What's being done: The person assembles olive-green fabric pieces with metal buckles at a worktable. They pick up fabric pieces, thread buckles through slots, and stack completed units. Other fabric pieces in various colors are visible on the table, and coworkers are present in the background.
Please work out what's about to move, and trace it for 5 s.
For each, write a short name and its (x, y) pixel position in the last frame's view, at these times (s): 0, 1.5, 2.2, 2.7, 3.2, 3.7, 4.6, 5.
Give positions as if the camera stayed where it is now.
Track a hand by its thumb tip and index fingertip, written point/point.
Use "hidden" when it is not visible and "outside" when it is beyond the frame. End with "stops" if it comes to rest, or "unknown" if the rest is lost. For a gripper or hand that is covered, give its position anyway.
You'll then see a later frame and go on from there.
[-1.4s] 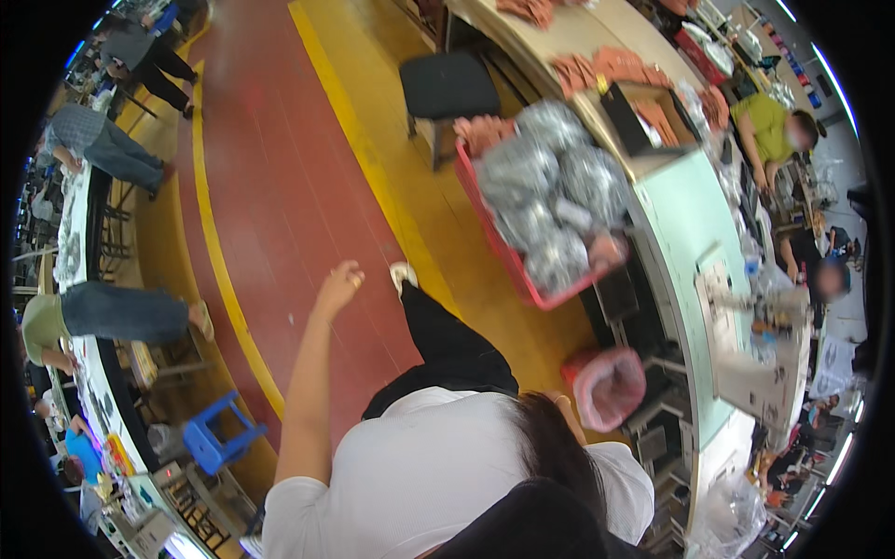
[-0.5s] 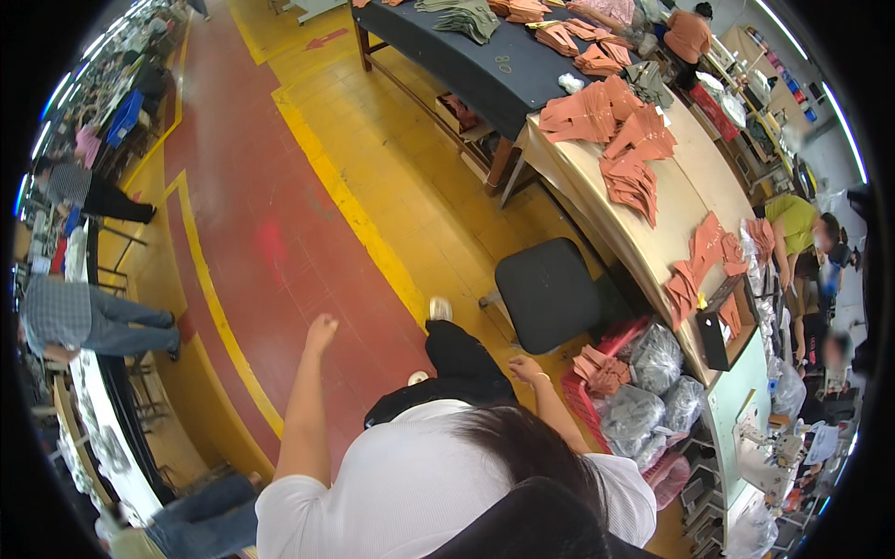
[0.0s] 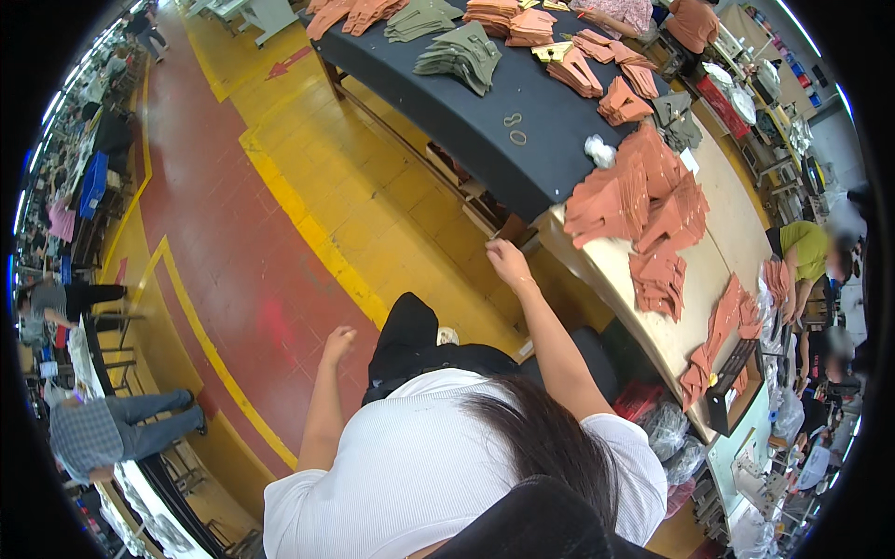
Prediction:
olive two-strap fabric piece: (447, 52) (457, 51) (455, 47) (458, 45) (455, 42) (467, 45) (453, 42) (453, 44)
left hand: (354, 332)/(352, 331) (482, 63)/(495, 57) (478, 64)/(486, 53) (477, 63)/(481, 56) (477, 63)/(484, 55) (469, 54)/(477, 43) (459, 47)/(456, 50) (462, 44)/(461, 47)
right hand: (490, 252)/(490, 246) (495, 68)/(498, 73) (490, 61)/(492, 63) (490, 59)/(493, 61) (485, 53)/(491, 60) (483, 53)/(484, 46) (478, 50)/(482, 40) (471, 52)/(475, 48)

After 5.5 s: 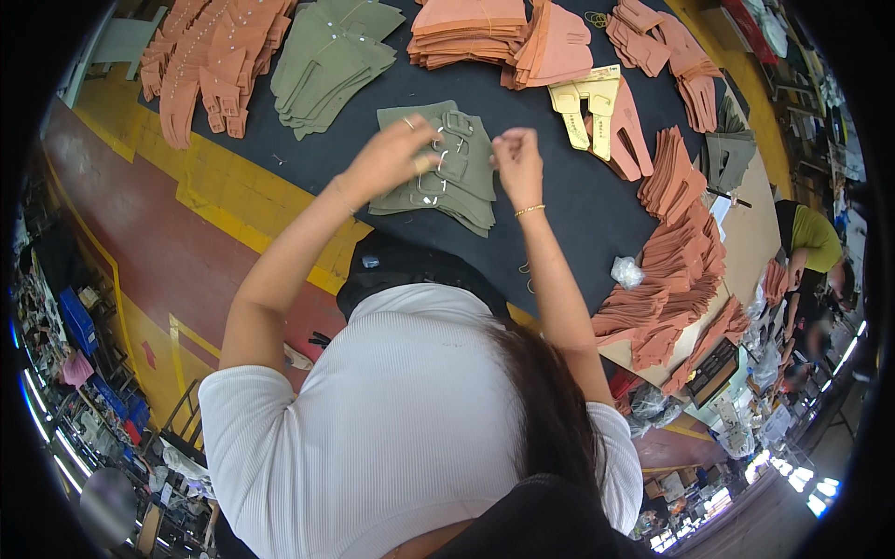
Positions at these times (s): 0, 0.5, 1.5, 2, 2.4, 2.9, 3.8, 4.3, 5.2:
olive two-strap fabric piece: (410, 126) (415, 135) (412, 132) (410, 143) (329, 115) (360, 104) (315, 124) (334, 141) (334, 141)
olive piece with two buckles: (470, 154) (475, 152) (471, 139) (471, 146) (601, 176) (560, 199) stops
rubber bands: (527, 278) (527, 278) (527, 278) (527, 278) (527, 278) (531, 273) (584, 266) (594, 265) (594, 265)
left hand: (430, 155)/(433, 130) (442, 178)/(451, 153) (434, 175)/(443, 149) (397, 146)/(390, 142) (308, 106)/(307, 109) (334, 90)/(339, 84) (288, 130)/(294, 120) (396, 127)/(393, 110) (461, 120)/(465, 144)
right hand: (486, 145)/(497, 132) (464, 169)/(460, 169) (443, 183)/(445, 169) (433, 172)/(445, 144) (561, 189)/(581, 163) (540, 278)/(547, 275) (587, 268)/(595, 267) (510, 187)/(514, 174) (466, 171)/(481, 142)

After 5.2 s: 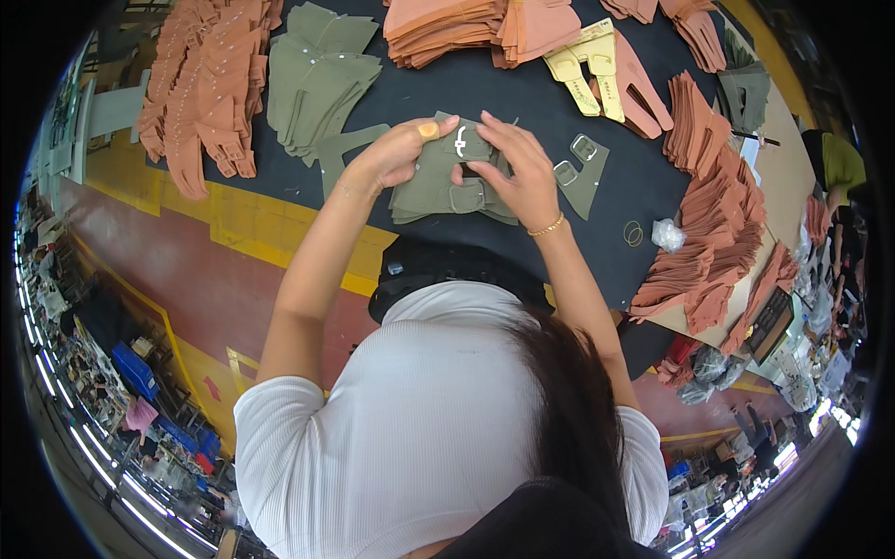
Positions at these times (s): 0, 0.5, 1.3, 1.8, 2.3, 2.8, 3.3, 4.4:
olive two-strap fabric piece: (436, 168) (439, 196) (435, 222) (437, 236) (445, 241) (437, 240) (433, 239) (436, 250)
olive piece with two buckles: (488, 175) (499, 192) (493, 228) (492, 236) (494, 232) (485, 229) (479, 228) (478, 231)
left hand: (456, 115)/(468, 138) (472, 125)/(477, 155) (424, 163)/(469, 190) (443, 181)/(470, 198) (450, 189)/(476, 196) (444, 180)/(465, 193) (439, 173)/(465, 184) (456, 183)/(472, 206)
right hand: (475, 165)/(483, 132) (491, 191)/(510, 148) (476, 226)/(488, 185) (477, 228)/(486, 190) (482, 227)/(485, 187) (477, 222)/(474, 182) (475, 222)/(473, 189) (472, 220)/(483, 206)

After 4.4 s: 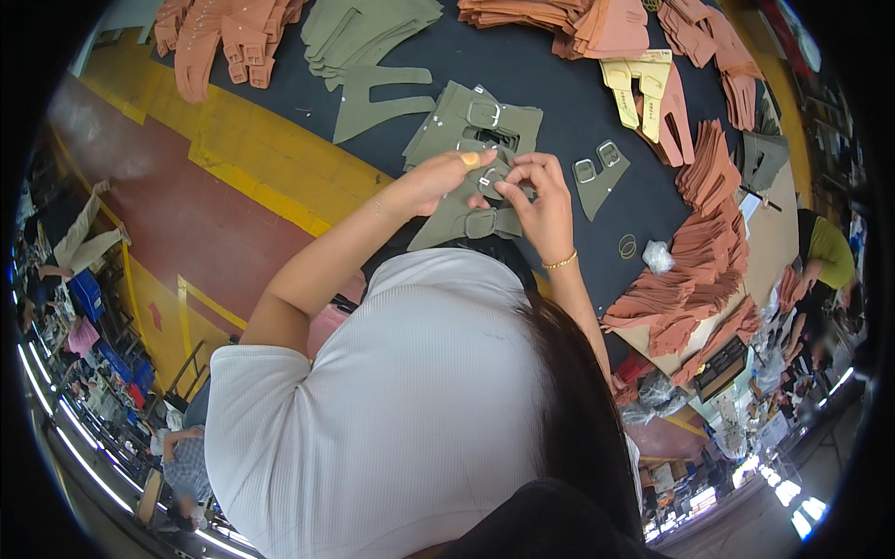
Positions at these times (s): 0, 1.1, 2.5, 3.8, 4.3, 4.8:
olive two-strap fabric piece: (454, 207) (475, 192) (497, 170) (479, 155) (464, 191) (482, 186)
olive piece with two buckles: (501, 200) (518, 175) (534, 174) (538, 165) (506, 187) (524, 215)
left hand: (495, 146)/(500, 174) (511, 144)/(518, 167) (529, 169)/(524, 164) (506, 120)/(518, 109) (493, 166)/(504, 183) (504, 202)/(504, 202)
right hand: (498, 187)/(513, 176) (514, 174)/(525, 167) (533, 173)/(552, 167) (562, 189)/(582, 172) (486, 207)/(515, 179) (503, 248)/(521, 192)

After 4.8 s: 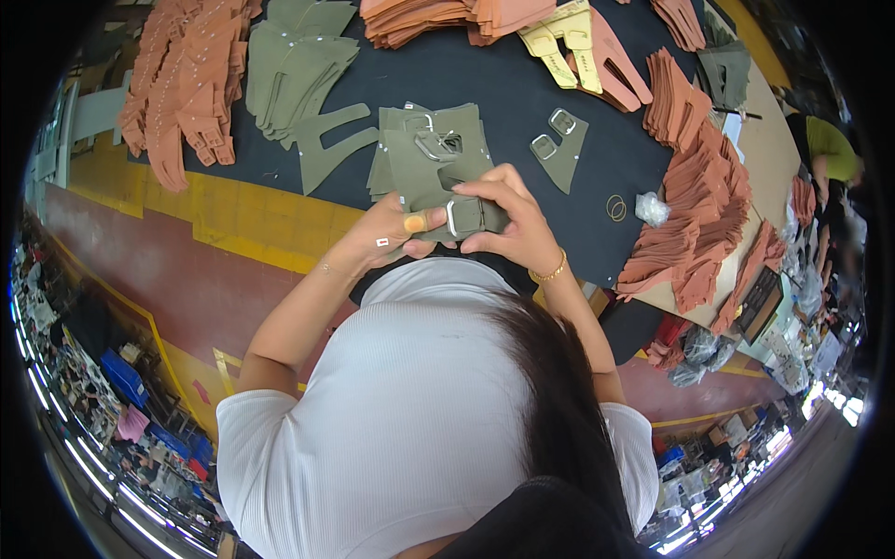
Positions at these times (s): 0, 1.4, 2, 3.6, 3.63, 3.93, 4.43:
olive two-strap fabric piece: (429, 196) (431, 165) (335, 190) (317, 153) stops
olive piece with two buckles: (484, 210) (503, 190) (574, 149) (561, 155) stops
left hand: (445, 204)/(453, 204) (455, 188)/(444, 186) (331, 206)/(347, 200) (397, 111)/(404, 107) (377, 110)/(384, 107) (371, 125)/(382, 127) (374, 127)/(384, 151)
right hand: (459, 248)/(459, 189) (521, 184)/(502, 178) (579, 136)/(573, 138) (484, 188)/(483, 176) (484, 181)/(484, 169) (482, 153)/(478, 142) (478, 173)/(472, 165)

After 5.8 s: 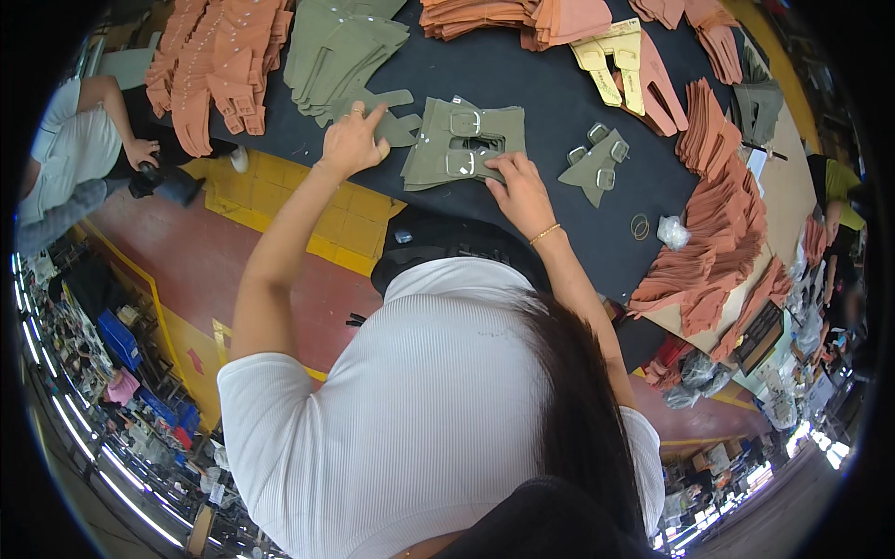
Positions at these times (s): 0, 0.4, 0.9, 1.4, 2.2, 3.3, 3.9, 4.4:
olive two-strap fabric piece: (382, 126) (350, 114) (392, 12) (434, 25) (432, 34) (349, 116) stops
left hand: (376, 144)/(384, 108) (347, 112)/(350, 101) (271, 13)/outside outside (311, 8)/outside (392, 147)/(383, 123) (435, 149)/(419, 141) (442, 153)/(436, 146)

